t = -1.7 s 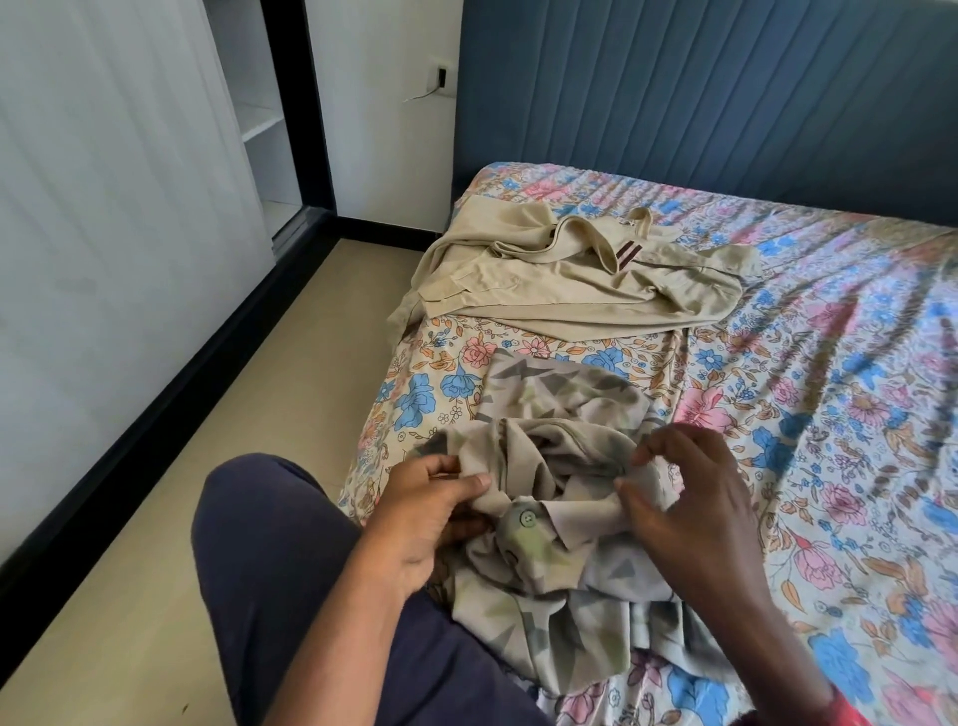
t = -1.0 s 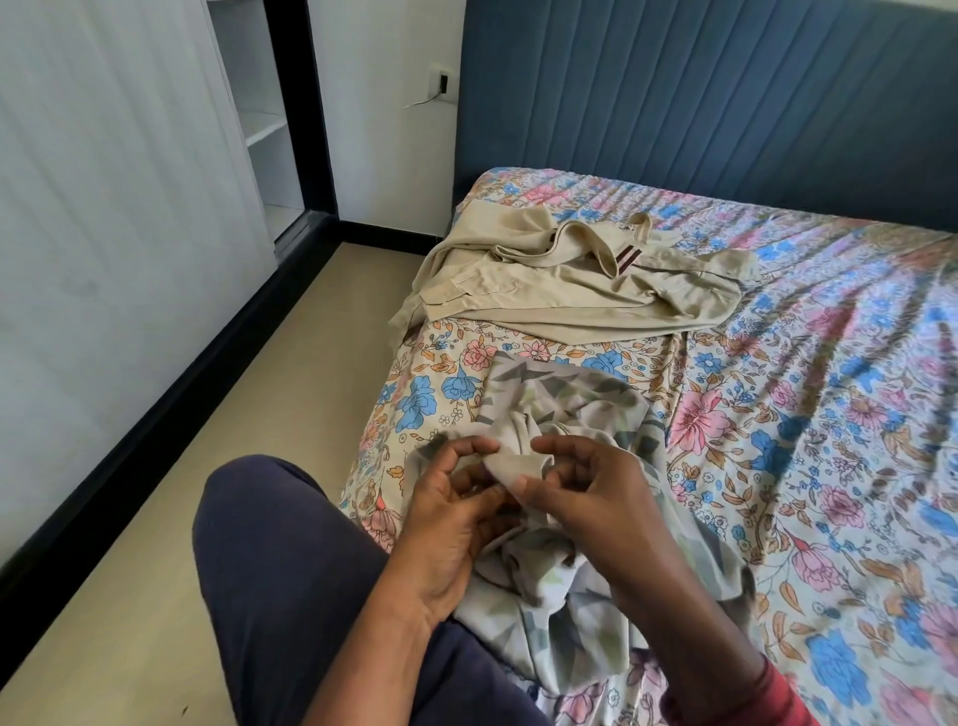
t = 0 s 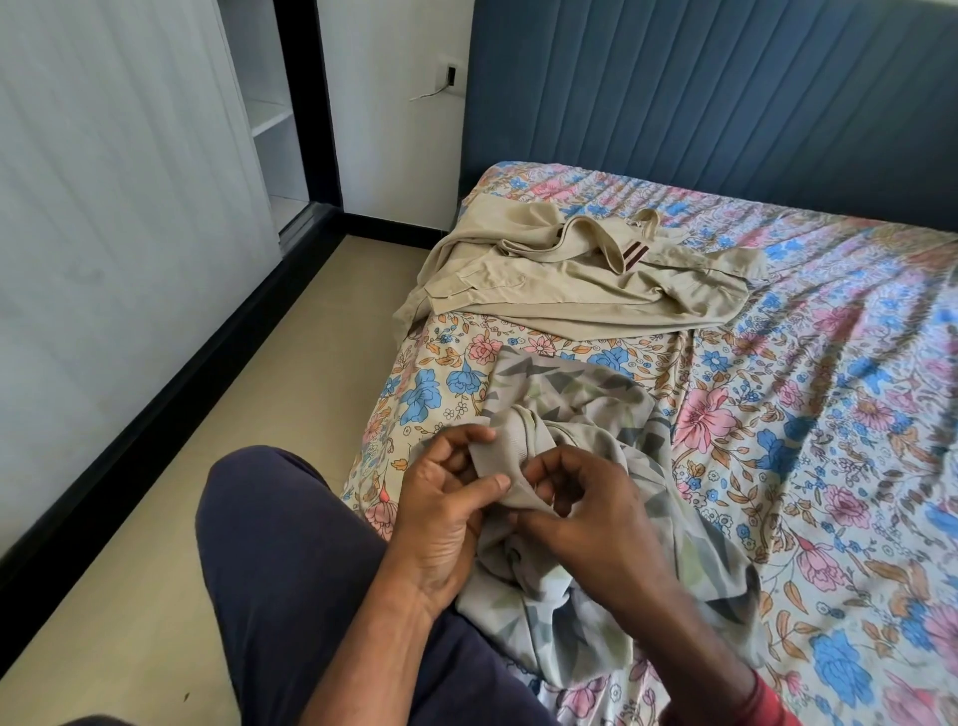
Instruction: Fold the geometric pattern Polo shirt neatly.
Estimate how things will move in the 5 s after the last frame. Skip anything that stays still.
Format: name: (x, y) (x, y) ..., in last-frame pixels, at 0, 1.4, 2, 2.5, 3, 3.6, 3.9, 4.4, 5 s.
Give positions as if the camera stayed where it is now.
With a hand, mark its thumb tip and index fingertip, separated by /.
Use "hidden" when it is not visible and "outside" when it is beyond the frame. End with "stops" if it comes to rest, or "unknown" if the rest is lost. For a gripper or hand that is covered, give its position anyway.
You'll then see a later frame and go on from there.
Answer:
grey geometric pattern polo shirt: (539, 561) (561, 522) (558, 527) (560, 524) (569, 524) (570, 516) (567, 531) (588, 533) (606, 288)
left hand: (514, 489)/(498, 440) (477, 461)/(472, 466) (522, 451)/(482, 457) (455, 434)/(432, 452) (435, 460)/(421, 456) (550, 523)/(512, 537) (539, 571)/(540, 574) (576, 615)/(561, 569) (517, 106)/(494, 119)
right hand: (522, 519)/(524, 488) (627, 474)/(635, 448) (600, 469)/(623, 461) (668, 462)/(663, 446) (676, 465)/(680, 442) (578, 485)/(590, 490) (554, 460)/(560, 488) (488, 453)/(513, 462) outside/(760, 52)

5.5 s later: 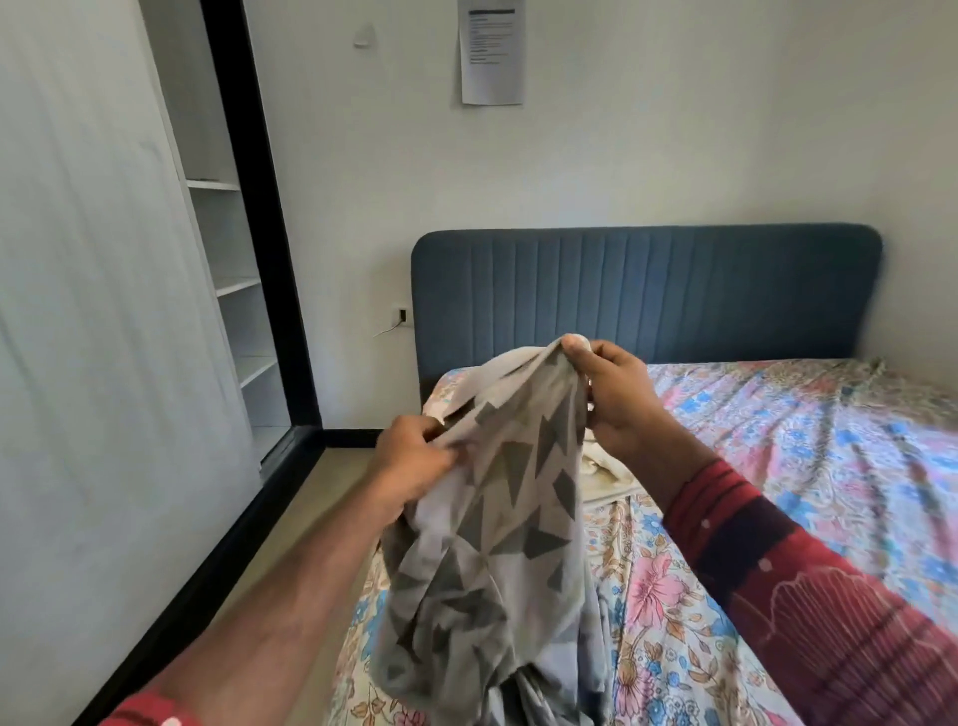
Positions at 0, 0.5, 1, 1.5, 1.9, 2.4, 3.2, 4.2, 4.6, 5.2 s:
grey geometric pattern polo shirt: (501, 539) (466, 507) (479, 346) (478, 303) (499, 303) (523, 323) (552, 557) (555, 599) (565, 608) (570, 618)
left hand: (473, 442)/(463, 445) (419, 288)/(420, 304) (306, 199)/(312, 205) (265, 66)/(266, 101) (290, 65)/(306, 65) (366, 98)/outside (416, 396)/(406, 312) (477, 504)/(465, 476) (596, 581)/(573, 518) (595, 591)/(572, 517)
right hand: (565, 339)/(569, 362) (513, 460)/(499, 450) (607, 120)/(638, 174) (668, 77)/(663, 110) (704, 36)/(683, 37) (782, 44)/outside (721, 399)/(733, 318) (686, 505)/(694, 519) (683, 513)/(683, 529) (759, 510)/(764, 510)

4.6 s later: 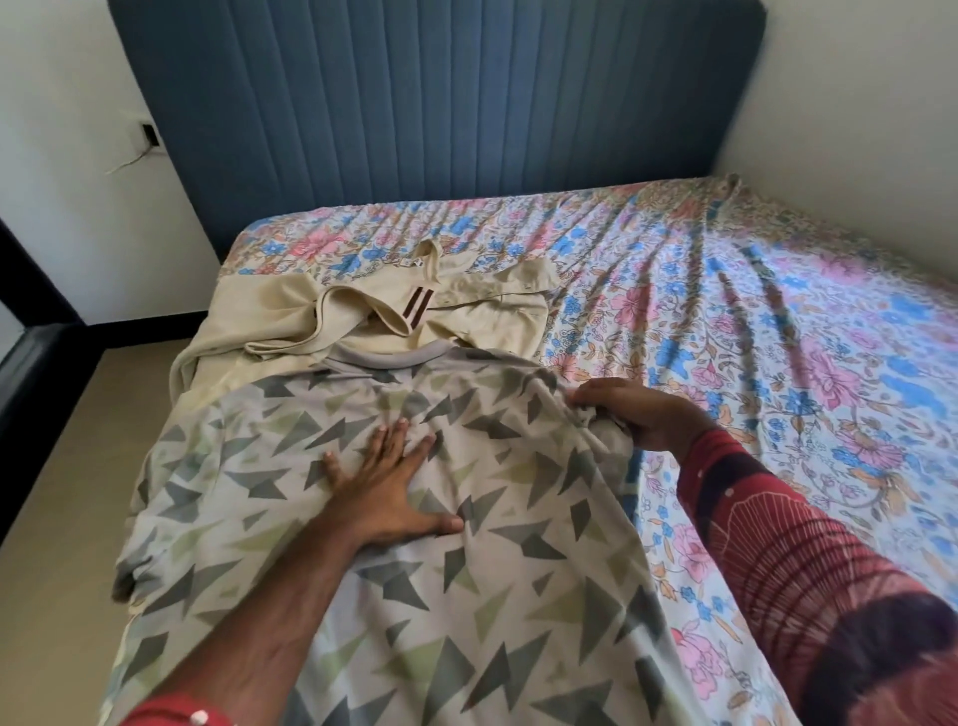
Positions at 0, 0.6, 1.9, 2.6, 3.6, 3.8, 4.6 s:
grey geometric pattern polo shirt: (427, 554) (436, 557) (456, 638) outside outside outside (406, 570)
left hand: (463, 520)/(431, 428) (464, 526)/(429, 427) (425, 563)/(404, 498) outside outside outside outside
right hand: (567, 400)/(567, 418) (648, 376)/(652, 373) (656, 536)/(681, 546) outside outside outside/(482, 656) (126, 580)/(145, 523)

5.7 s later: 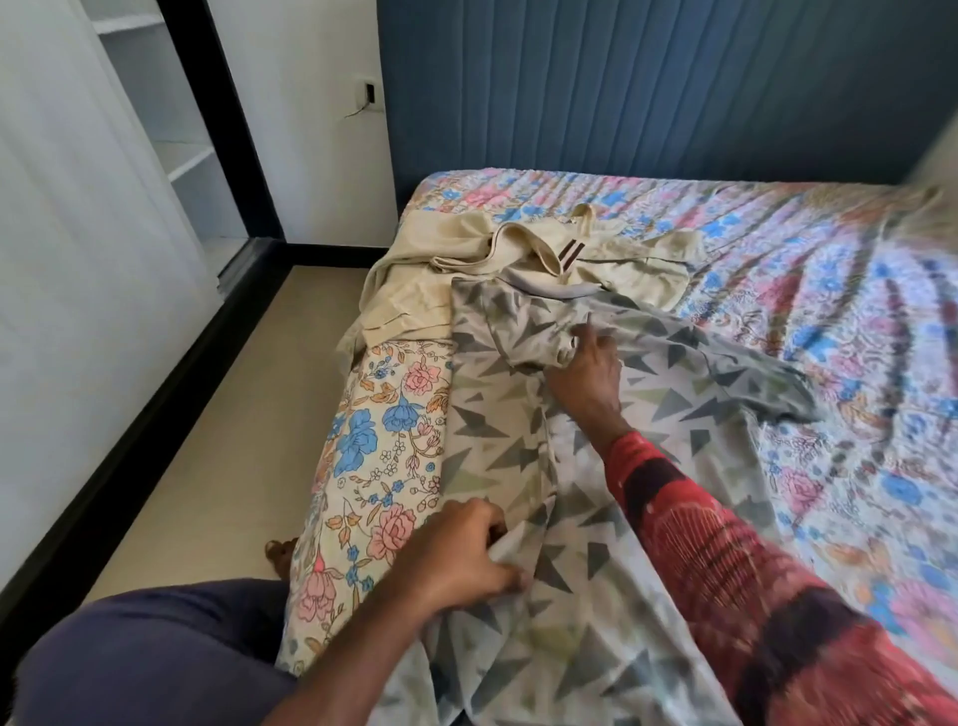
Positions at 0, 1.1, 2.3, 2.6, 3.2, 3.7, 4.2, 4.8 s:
grey geometric pattern polo shirt: (576, 486) (629, 622) (600, 480) (548, 465) (574, 509) (590, 567) (590, 597) (582, 587)
left hand: (530, 581)/(504, 550) (615, 604)/(624, 607) (758, 517)/(739, 487) (647, 492)/(663, 496) (621, 497)/(640, 502) (661, 717)/(623, 635) outside outside
right hand: (544, 383)/(557, 355) (647, 609)/(633, 566) (748, 297)/(753, 299) (539, 315)/(556, 296) outside/(723, 712) outside outside outside

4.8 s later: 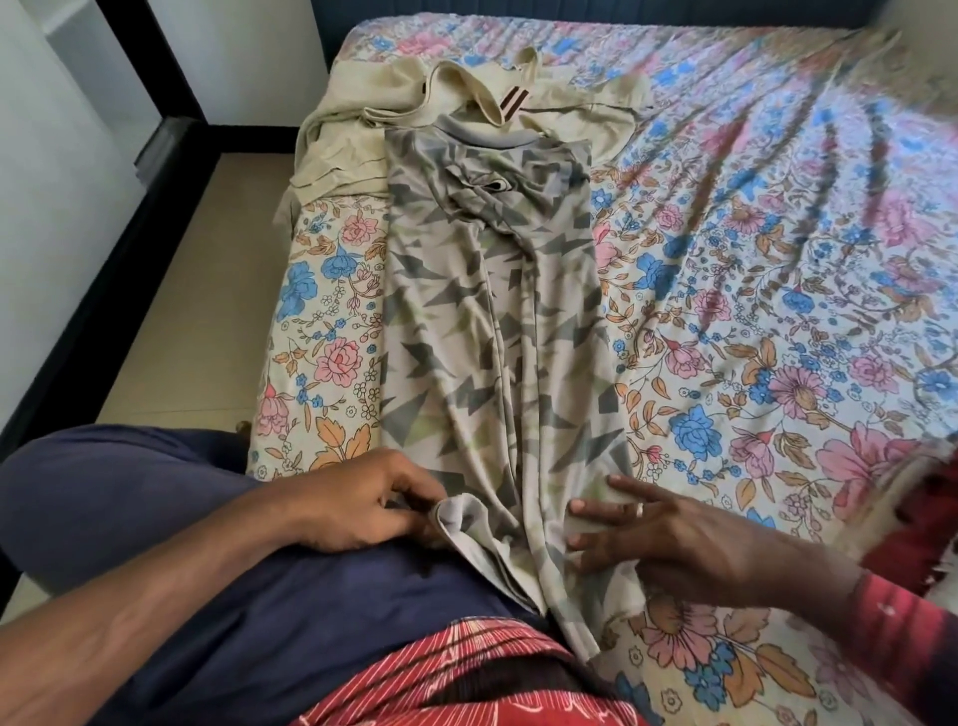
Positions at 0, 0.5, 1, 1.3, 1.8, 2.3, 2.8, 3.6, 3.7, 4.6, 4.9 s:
grey geometric pattern polo shirt: (501, 367) (496, 281) (491, 276) (491, 275) (495, 275) (496, 296) (489, 242) (504, 230) (540, 155) (470, 306) (454, 312)
left hand: (438, 521)/(457, 526) (415, 310)/(417, 350) (414, 333)/(387, 328) (427, 431)/(422, 377) (386, 417)/(421, 378) (342, 316)/(357, 325) (396, 151)/(400, 158) (442, 175)/(441, 155) (457, 125)/(462, 95) (334, 286)/(342, 337) (399, 339)/(396, 376)
right hand: (622, 551)/(572, 549) (601, 330)/(592, 354) (606, 336)/(625, 318) (599, 425)/(595, 360) (611, 405)/(581, 366) (668, 308)/(633, 334) (598, 140)/(595, 143) (590, 157)/(587, 164) (639, 104)/(634, 102) (437, 247)/(430, 239) (392, 241)/(397, 220)

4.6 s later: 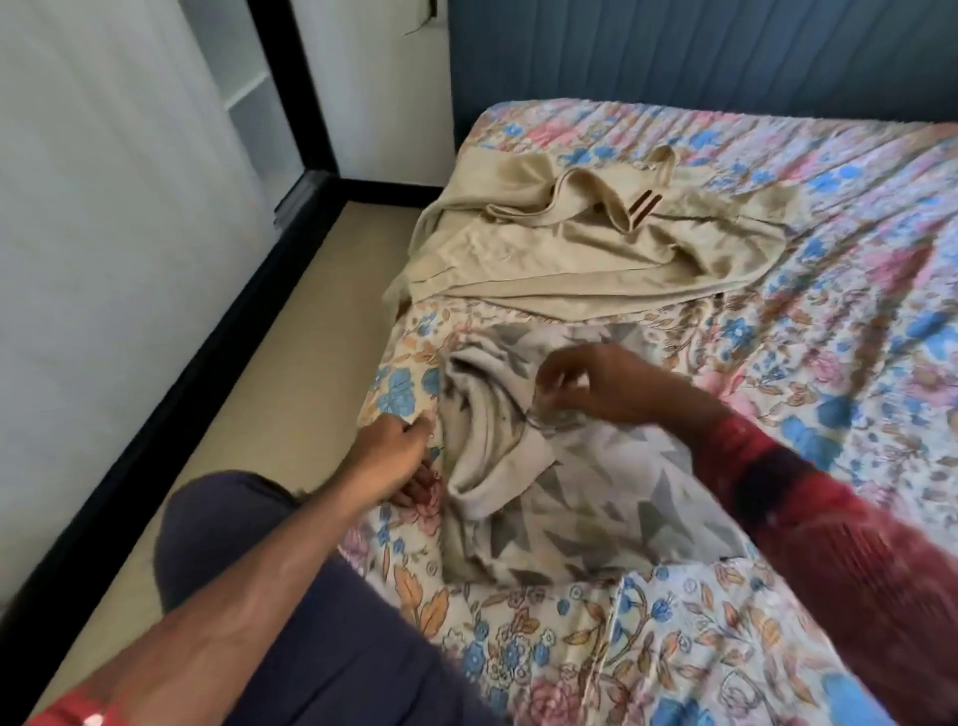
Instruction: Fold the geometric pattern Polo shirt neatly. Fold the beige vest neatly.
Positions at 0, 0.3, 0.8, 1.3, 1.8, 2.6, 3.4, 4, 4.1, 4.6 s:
grey geometric pattern polo shirt: (576, 472) (556, 473) (569, 444) outside hidden outside hidden hidden hidden hidden
beige vest with maroon stripes: (591, 240) (591, 240) (591, 240) (591, 240) (591, 240) (591, 240) (587, 238) (589, 254) (586, 276) (573, 298)
left hand: (431, 417)/(430, 471) (494, 512)/(483, 546) (481, 516)/(480, 502) (860, 439)/(894, 420) outside outside (551, 290)/(554, 304) (579, 357)/(581, 319) (589, 382)/(591, 329) (569, 393)/(564, 403)
right hand: (547, 393)/(539, 379) (496, 364)/(503, 336) (555, 342)/(560, 331) outside unknown

